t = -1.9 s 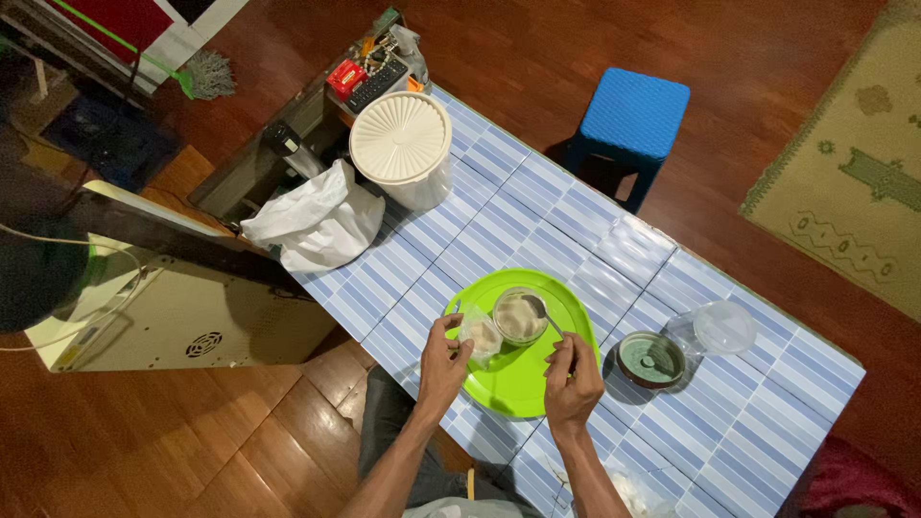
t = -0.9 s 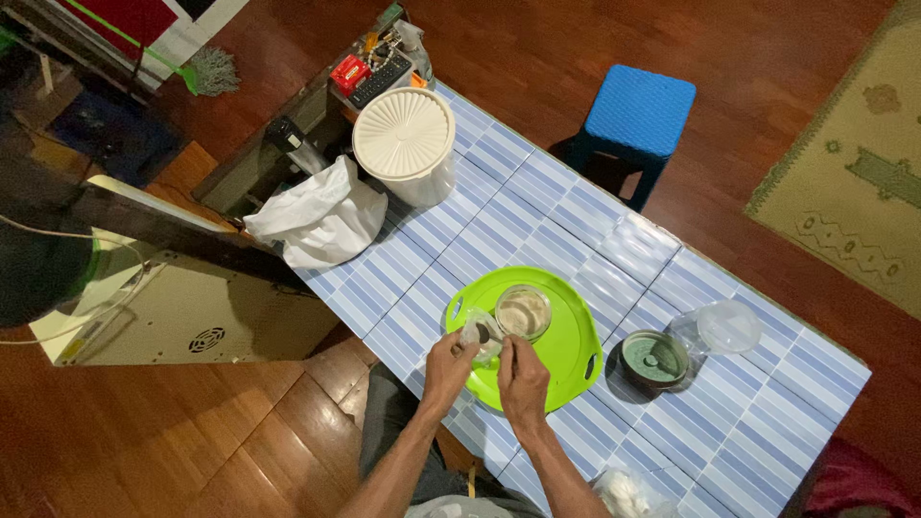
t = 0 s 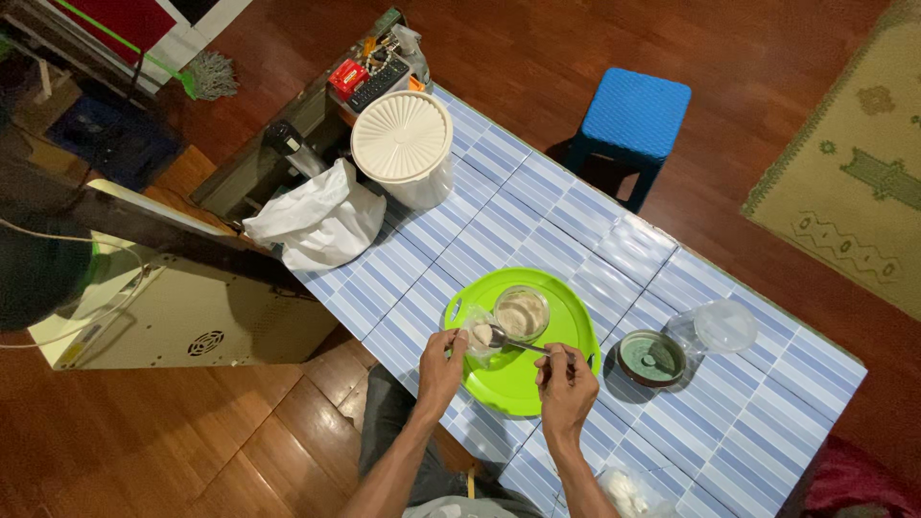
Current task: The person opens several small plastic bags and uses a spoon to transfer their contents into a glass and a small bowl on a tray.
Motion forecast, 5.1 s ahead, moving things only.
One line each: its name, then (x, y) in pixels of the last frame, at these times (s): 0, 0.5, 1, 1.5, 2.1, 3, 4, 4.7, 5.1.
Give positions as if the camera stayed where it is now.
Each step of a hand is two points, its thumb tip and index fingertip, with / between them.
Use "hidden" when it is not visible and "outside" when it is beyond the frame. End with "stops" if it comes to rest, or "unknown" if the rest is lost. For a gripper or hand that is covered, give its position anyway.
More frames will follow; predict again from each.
metal spoon: (521, 344) (554, 327) (539, 325) (489, 334) (508, 340) (529, 341) (505, 335) (498, 343) (512, 342)
left hand: (462, 334)/(460, 335) (468, 336)/(463, 349) (470, 337)/(464, 350) stops
right hand: (557, 348)/(545, 347) (585, 340)/(576, 335) (552, 353)/(553, 339) (494, 352)/(495, 340) (536, 343)/(528, 343) (566, 347)/(554, 345) (526, 356)/(526, 346) (516, 342)/(514, 340) (540, 343)/(532, 345)

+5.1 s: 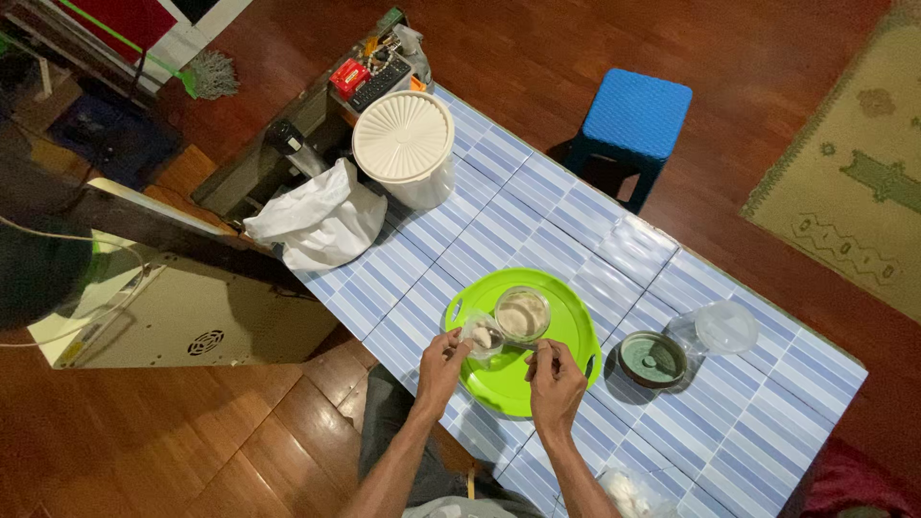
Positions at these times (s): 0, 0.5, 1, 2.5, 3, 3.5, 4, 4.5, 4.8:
metal spoon: (514, 342) (519, 343) (552, 331) (492, 339) (506, 343) (512, 340) (512, 340) (541, 340) (560, 324)
right hand: (542, 344)/(534, 346) (549, 345)/(539, 345) (586, 339)/(575, 338) (492, 360)/(496, 345) (525, 344)/(521, 342) (534, 342)/(529, 342) (536, 342)/(530, 343) (578, 344)/(566, 342) (586, 328)/(580, 325)

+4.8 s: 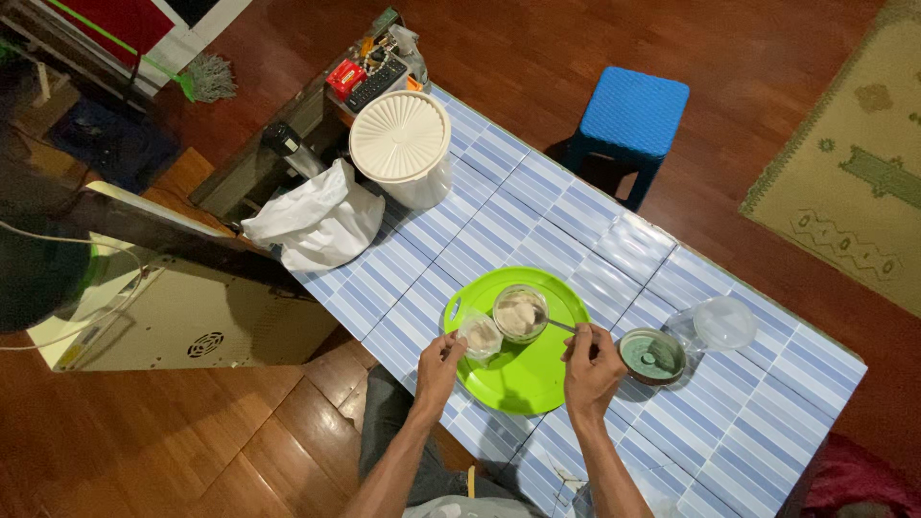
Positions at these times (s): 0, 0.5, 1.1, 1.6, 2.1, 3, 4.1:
metal spoon: (557, 324) (554, 321) (545, 316) (500, 332) (491, 339) (517, 341) (527, 324)
right hand: (583, 328)/(577, 325) (574, 326)/(569, 322) (565, 324)/(565, 318) (522, 349)/(523, 340) (501, 345)/(503, 336) (547, 341)/(537, 343) (540, 331)/(541, 324)

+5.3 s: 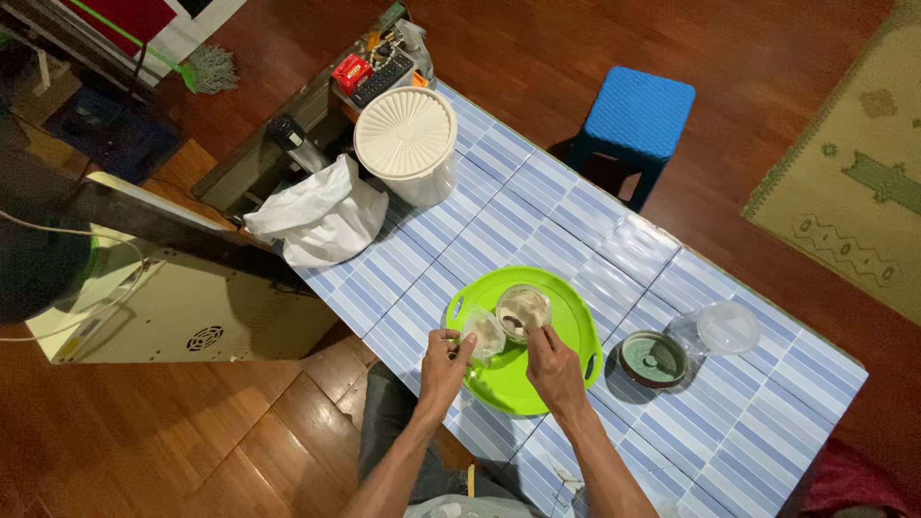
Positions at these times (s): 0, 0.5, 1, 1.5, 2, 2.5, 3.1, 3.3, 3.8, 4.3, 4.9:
metal spoon: (522, 325) (541, 331) (486, 347) (487, 340) (505, 339) (515, 339) (532, 339) (555, 330) (552, 316) (555, 321) (514, 330)
right hand: (532, 342)/(529, 324) (556, 347)/(555, 340) (495, 371)/(491, 353) (499, 347)/(500, 340) (525, 337)/(519, 338) (546, 338)/(536, 342) (567, 340)/(555, 340) (588, 336)/(577, 335) (572, 327)/(569, 321) (577, 335)/(576, 328) (537, 354)/(538, 344)

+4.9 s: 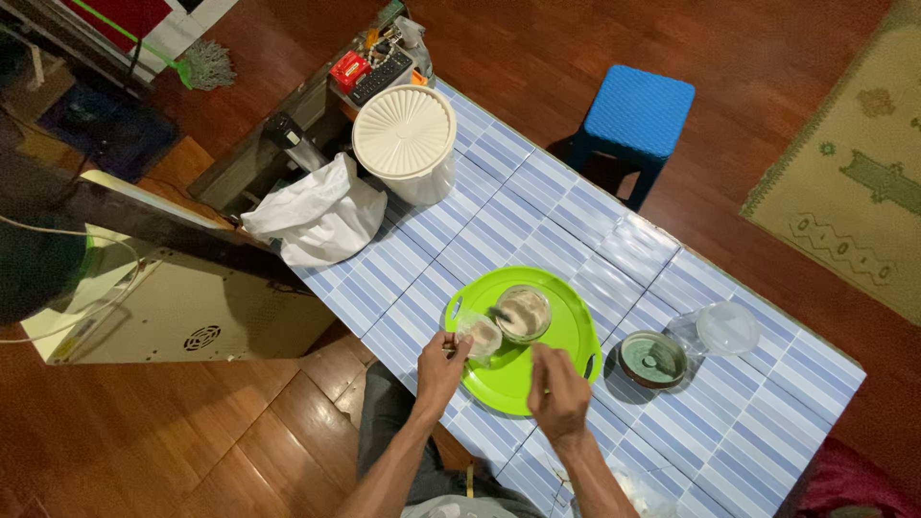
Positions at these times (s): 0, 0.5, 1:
metal spoon: (517, 329) (488, 337) (510, 337)
right hand: (539, 354)/(540, 344) (494, 347)/(495, 337) (532, 333)/(529, 337)

